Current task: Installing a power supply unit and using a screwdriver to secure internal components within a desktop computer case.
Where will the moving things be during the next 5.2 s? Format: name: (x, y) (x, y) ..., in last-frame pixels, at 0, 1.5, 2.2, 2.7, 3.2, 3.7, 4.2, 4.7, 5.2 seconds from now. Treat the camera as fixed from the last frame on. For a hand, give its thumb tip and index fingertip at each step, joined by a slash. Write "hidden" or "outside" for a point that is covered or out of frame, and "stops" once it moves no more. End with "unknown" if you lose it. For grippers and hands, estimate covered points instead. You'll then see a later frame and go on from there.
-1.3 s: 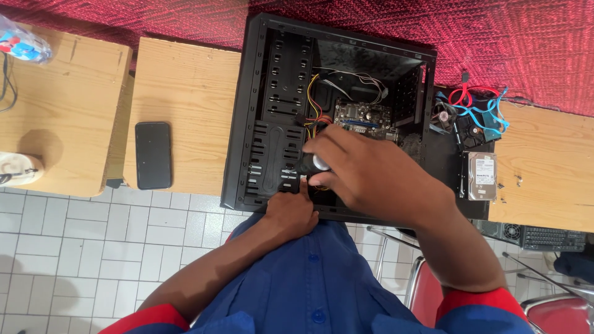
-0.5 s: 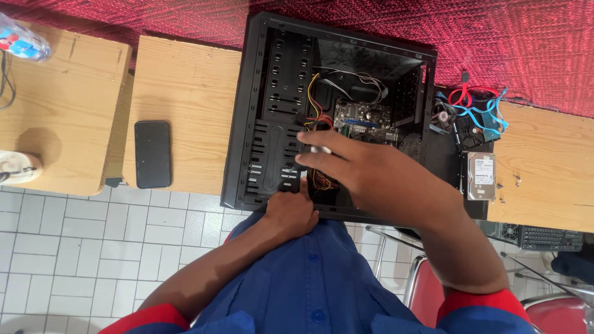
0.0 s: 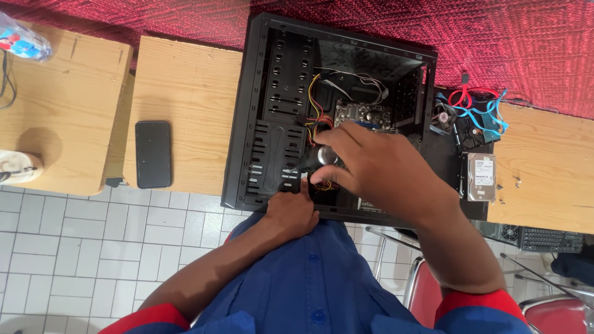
screwdriver with black and green handle: (316, 160) (404, 128) (576, 247) (448, 246) (507, 207) (523, 212) (546, 196) (544, 189) (542, 181)
left hand: (318, 211)/(305, 178) (311, 197)/(303, 180) (292, 174)/(283, 172) (293, 172)/(282, 168) (292, 173)/(276, 172) (292, 173)/(276, 172) (287, 174)/(271, 173) (283, 176)/(266, 173) (275, 179)/(257, 176)
right hand: (313, 177)/(319, 139) (454, 146)/(474, 115) (560, 230)/(551, 232) (443, 236)/(441, 240) (490, 212)/(493, 208) (506, 214)/(508, 208) (522, 198)/(529, 196) (523, 195)/(528, 189) (519, 188)/(528, 183)

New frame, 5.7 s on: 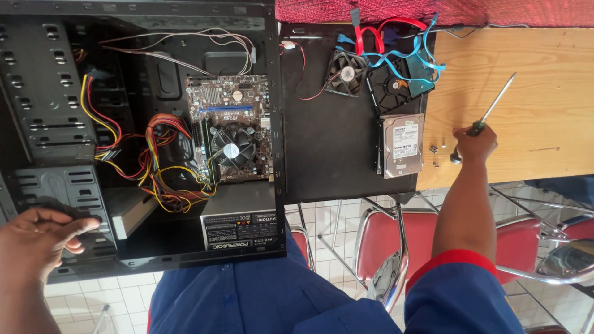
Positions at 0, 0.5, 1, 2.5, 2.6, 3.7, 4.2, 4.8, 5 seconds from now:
screwdriver with black and green handle: (480, 125) (492, 129) (344, 238) (189, 310) (189, 309) (178, 317) (197, 328) (193, 323) (168, 331)
small silver screw: hidden hidden hidden (86, 270) (82, 270) (40, 316) hidden hidden hidden
left hand: (97, 219)/(69, 225) (96, 218)/(68, 225) (169, 246)/(166, 235) (12, 277)/(51, 272) (9, 281)/(46, 279) (29, 331)/(8, 329) outside/(63, 331) outside outside
right hand: (456, 133)/(464, 134) (468, 129)/(471, 135) (303, 245)/(331, 245) outside/(192, 302) outside/(191, 297) outside/(181, 296) outside/(192, 309) outside/(190, 325) outside/(178, 322)

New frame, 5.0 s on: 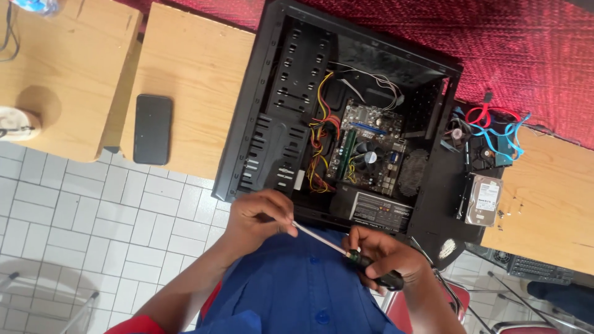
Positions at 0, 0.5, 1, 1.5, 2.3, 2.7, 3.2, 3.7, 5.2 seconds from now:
screwdriver with black and green handle: (353, 256) (336, 255) (315, 234) (324, 180) (377, 166) (362, 181) (346, 186) (318, 197) (300, 187)
small silver screw: hidden (272, 218) (255, 184) (253, 138) (306, 141) (290, 177) (285, 178) (276, 189) hidden
left hand: (297, 233)/(291, 224) (271, 224)/(269, 208) (248, 185)/(255, 180) (261, 147)/(268, 140) (300, 219)/(300, 202) (301, 221)/(302, 195) (302, 225)/(302, 196) (301, 226)/(303, 198) (325, 215)/(329, 194)
right hand: (369, 275)/(358, 253) (349, 268)/(347, 252) (350, 301)/(358, 265) (376, 212)/(364, 189) (441, 191)/(420, 167) (419, 188)/(402, 168) (392, 198)/(385, 178) (334, 216)/(340, 187) (295, 197)/(296, 156)

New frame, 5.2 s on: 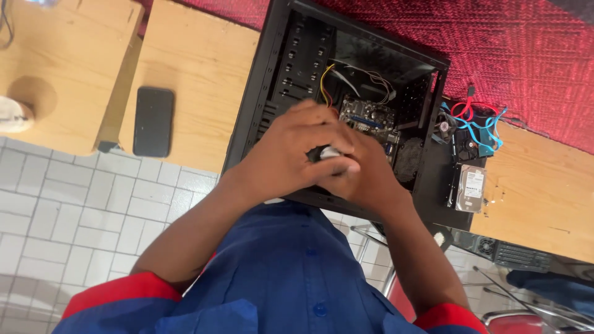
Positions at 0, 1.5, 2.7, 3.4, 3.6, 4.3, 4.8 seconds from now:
screwdriver with black and green handle: (323, 154) (332, 167) (319, 161) stops
left hand: (356, 169)/(357, 152) (278, 130)/(274, 95) (277, 129)/(273, 99) stops
right hand: (313, 170)/(314, 130) (344, 176)/(329, 158) (335, 173)/(318, 163) (350, 171)/(319, 163) (334, 174)/(321, 154) (334, 173)/(320, 153) (343, 168)/(322, 154)

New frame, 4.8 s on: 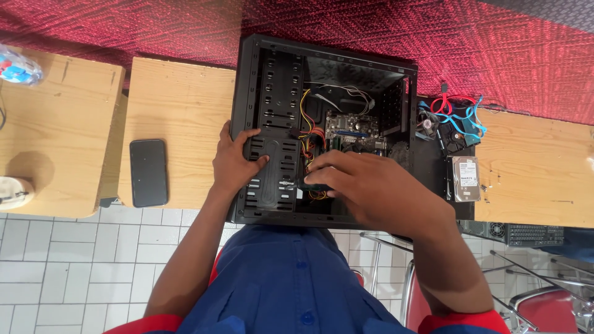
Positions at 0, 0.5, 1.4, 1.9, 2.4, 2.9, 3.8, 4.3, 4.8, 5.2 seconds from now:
screwdriver with black and green handle: (312, 186) (314, 185) (312, 173) (313, 173) (310, 188) (315, 182) (316, 178) (313, 186) (313, 194) (314, 199)
right hand: (333, 191)/(311, 182) (324, 201)/(316, 178) (323, 187)/(303, 163) (337, 194)/(303, 169) (346, 201)/(302, 200) (359, 200)/(308, 186) (368, 198)/(309, 182) (311, 205)/(312, 176) (325, 204)/(308, 186) (311, 212)/(296, 188)

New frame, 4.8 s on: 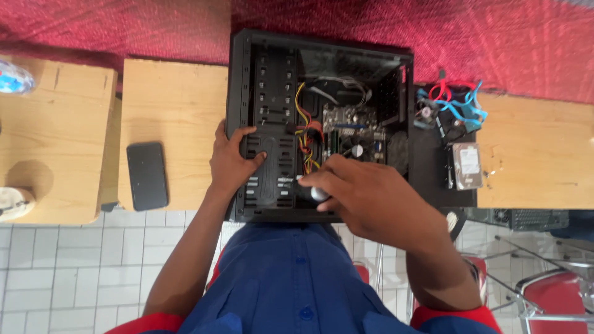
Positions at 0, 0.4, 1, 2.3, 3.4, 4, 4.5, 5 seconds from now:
screwdriver with black and green handle: (311, 191) (312, 197) (312, 210) (312, 194) (305, 181) (309, 180) (320, 192) (303, 190)
right hand: (323, 201)/(305, 184) (309, 210)/(293, 186) (310, 228)/(293, 202) (324, 189)/(293, 177) (324, 186)/(299, 173) (347, 183)/(306, 172) (317, 210)/(314, 188) (310, 201)/(290, 175)

